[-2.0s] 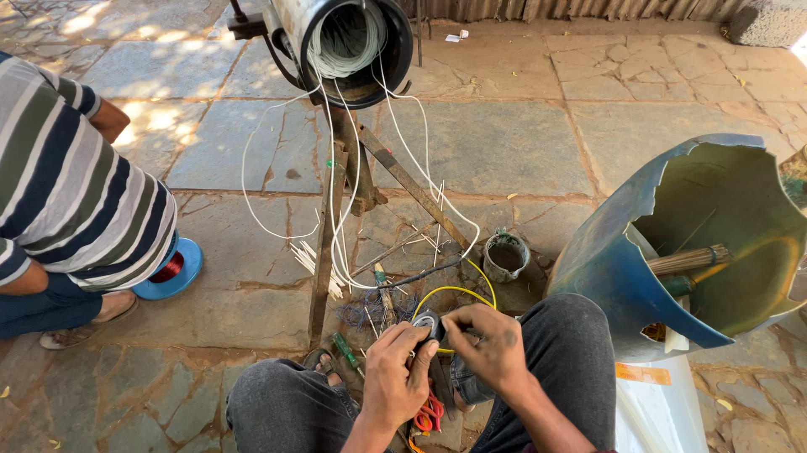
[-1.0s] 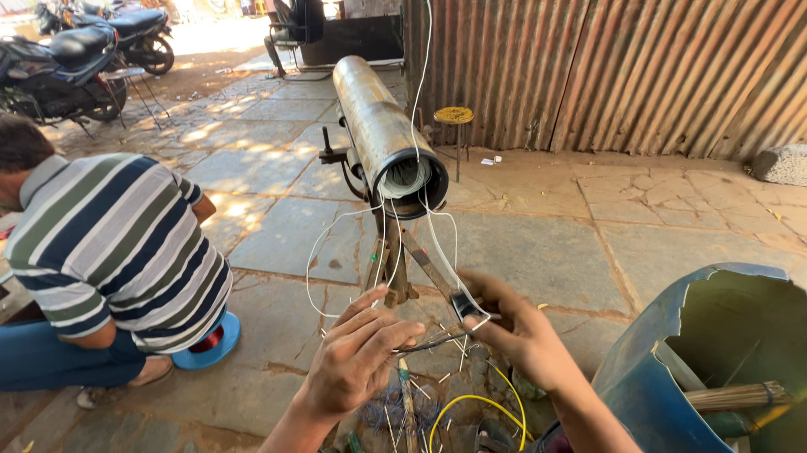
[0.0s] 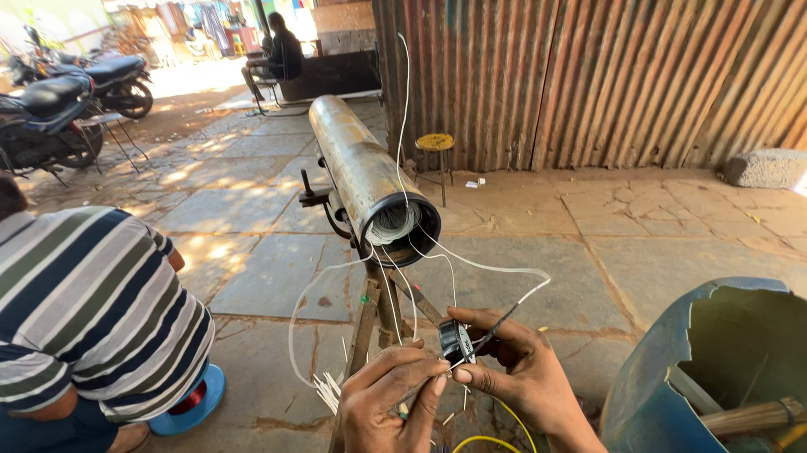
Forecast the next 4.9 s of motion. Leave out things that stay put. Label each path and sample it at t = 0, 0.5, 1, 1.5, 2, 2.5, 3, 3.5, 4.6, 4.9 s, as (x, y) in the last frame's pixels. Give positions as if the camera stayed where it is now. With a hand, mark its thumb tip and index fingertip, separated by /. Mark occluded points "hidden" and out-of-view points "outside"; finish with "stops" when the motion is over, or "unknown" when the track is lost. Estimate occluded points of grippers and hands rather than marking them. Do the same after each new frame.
black electrical tape roll: (455, 342) (461, 362) (468, 354) (463, 350) (460, 352) (465, 360) (466, 394) (482, 348) (477, 385) (479, 392)
white wire loop with black taped splice: (492, 331) (489, 335) (488, 331) (477, 324) (480, 324) (481, 327) (494, 346) (514, 356) (524, 358) (493, 380)
left hand: (442, 376)/(442, 362) (438, 385)/(439, 357) (431, 368)/(439, 359) (428, 363)/(426, 357) (432, 368)/(428, 353) (432, 364)/(439, 353) (438, 369)/(450, 359) (461, 380)/(457, 379) (446, 405)/(456, 383) (436, 407)/(452, 386)
right hand: (458, 375)/(455, 314) (457, 400)/(456, 332) (458, 380)/(462, 325) (452, 378)/(458, 321) (442, 388)/(456, 320) (448, 392)/(461, 327) (472, 397)/(462, 353) (468, 402)/(470, 353) (498, 428)/(526, 375) (523, 411)/(488, 363)

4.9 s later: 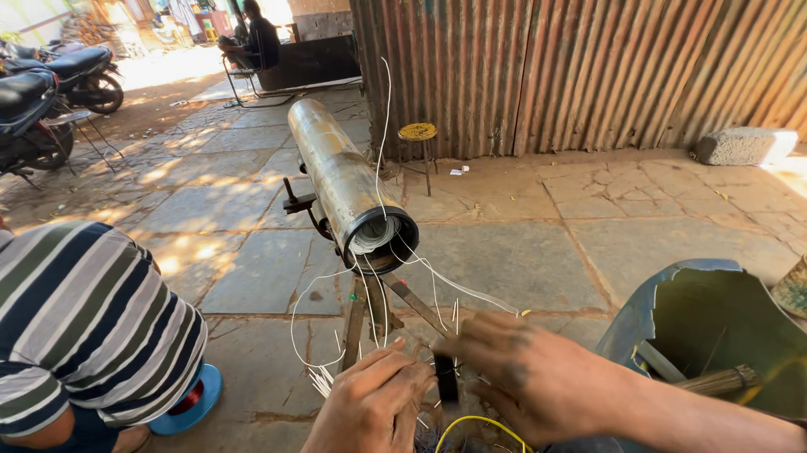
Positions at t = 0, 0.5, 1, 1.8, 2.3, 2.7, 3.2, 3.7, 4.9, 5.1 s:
black electrical tape roll: (446, 377) (457, 410) (451, 334) (431, 343) (434, 361) (425, 336) (424, 346) (429, 402) (443, 414) (431, 371)
white wire loop with black taped splice: (462, 365) (451, 369) (465, 364) (462, 358) (458, 363) (450, 366) (447, 369) (443, 372) (431, 372) (434, 378)
right hand: (485, 391)/(453, 351) (486, 393)/(441, 366) (453, 372)/(466, 351) (474, 408)/(434, 324) (467, 434)/(423, 331) (445, 365)/(433, 332) (450, 361)/(430, 326) (446, 391)/(448, 389) (454, 376)/(455, 360) (456, 381)/(452, 382)

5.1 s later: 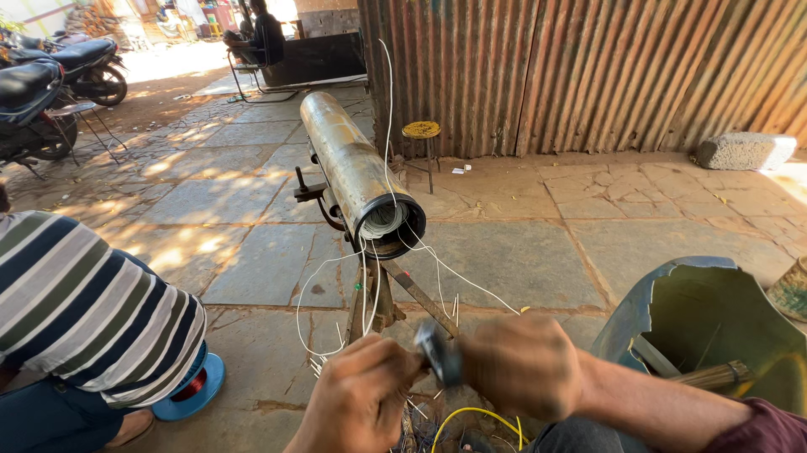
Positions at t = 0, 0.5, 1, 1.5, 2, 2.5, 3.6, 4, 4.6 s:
black electrical tape roll: (439, 355) (463, 407) (449, 404) (436, 336) (459, 409) (448, 411) (440, 395) (432, 405) (426, 344)
left hand: (414, 375)/(423, 370) (411, 391)/(426, 370) (415, 376)/(428, 361) (416, 375)/(421, 357) (416, 389)/(427, 371) (403, 388)/(423, 370) (400, 380)/(410, 368) (398, 378)/(412, 364) (398, 391)/(409, 365)
right hand: (463, 365)/(459, 365) (479, 398)/(452, 370) (469, 378)/(457, 357) (460, 350)/(462, 299) (495, 406)/(461, 375) (486, 423)/(455, 387) (475, 407)/(452, 371) (459, 403)/(441, 377) (444, 356)/(454, 316)

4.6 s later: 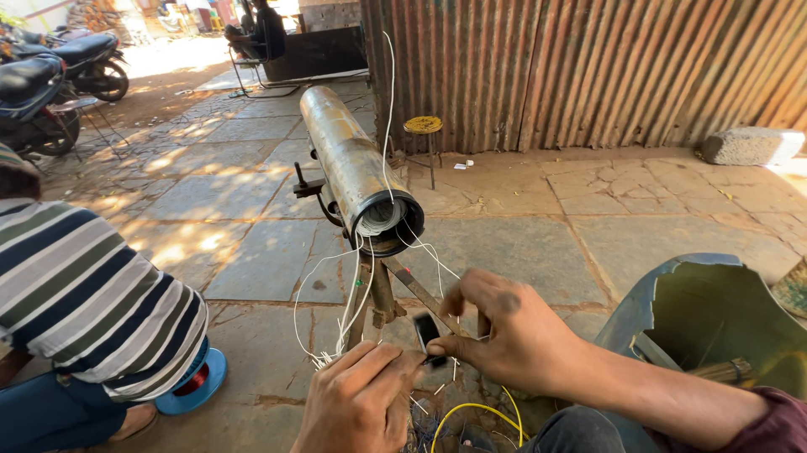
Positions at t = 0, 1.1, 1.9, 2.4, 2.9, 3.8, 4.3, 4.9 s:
black electrical tape roll: (430, 340) (433, 370) (430, 322) (443, 393) (428, 322) (435, 381) (444, 362) (444, 397)
left hand: (401, 387)/(413, 361) (408, 377)/(416, 368) (405, 379)/(418, 356) (417, 378)/(434, 347) (418, 370)/(419, 350) (407, 377)/(420, 350) (415, 379)/(420, 358) (400, 382)/(414, 368)
right hand: (448, 351)/(458, 312) (451, 377)/(456, 366) (454, 359)/(436, 301) (456, 381)/(466, 374) (444, 341)/(446, 285) (461, 376)/(457, 361) (467, 357)/(440, 317) (484, 385)/(434, 364)

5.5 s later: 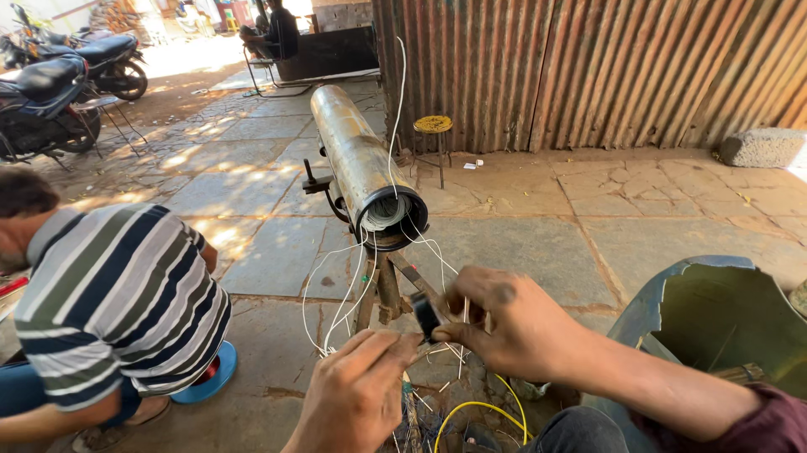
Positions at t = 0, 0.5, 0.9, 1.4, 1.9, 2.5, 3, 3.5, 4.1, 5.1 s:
black electrical tape roll: (426, 317) (427, 335) (436, 372) (437, 354) (424, 356) (436, 297) (422, 344) (427, 374) (444, 375) (437, 382)
white wire loop with black taped splice: (441, 338) (442, 341) (435, 337) (438, 341) (430, 344) (440, 326) (443, 331) (433, 336) (437, 345) (425, 350)
left hand: (397, 369)/(413, 349) (397, 365)/(407, 350) (410, 369)/(421, 346) (405, 366)/(412, 344) (393, 366)/(400, 349) (392, 366)/(412, 339) (399, 366)/(403, 362) (404, 352)/(407, 337) (402, 369)/(410, 348) (398, 362)/(409, 348)
right hand: (446, 339)/(449, 311) (451, 345)/(422, 315) (453, 360)/(450, 356) (482, 347)/(427, 322) (472, 355)/(420, 328) (437, 338)/(458, 321) (458, 354)/(432, 309) (444, 351)/(449, 340) (475, 367)/(430, 343) (468, 367)/(437, 344)

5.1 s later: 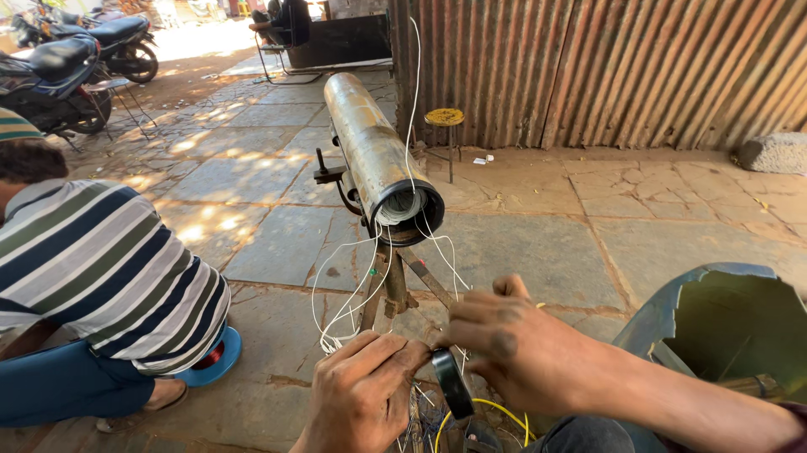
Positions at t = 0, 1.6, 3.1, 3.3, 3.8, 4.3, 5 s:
black electrical tape roll: (451, 384) (414, 144) stops
white wire loop with black taped splice: (440, 350) (524, 328) (430, 394) (418, 391) (474, 340) (480, 213) (455, 189)
left hand: (411, 361)/(423, 348) (411, 378)/(416, 369) (363, 398)/(362, 384) (381, 326)/(350, 299) (412, 255)/(391, 222) (393, 231)/(389, 239) (383, 243)/(370, 233)
right hand: (484, 369)/(453, 344) (472, 181)/(483, 164) (468, 367)/(466, 362) (493, 361)/(482, 350) (527, 353)/(514, 343) (626, 347)/(621, 238) (464, 201)/(448, 182)

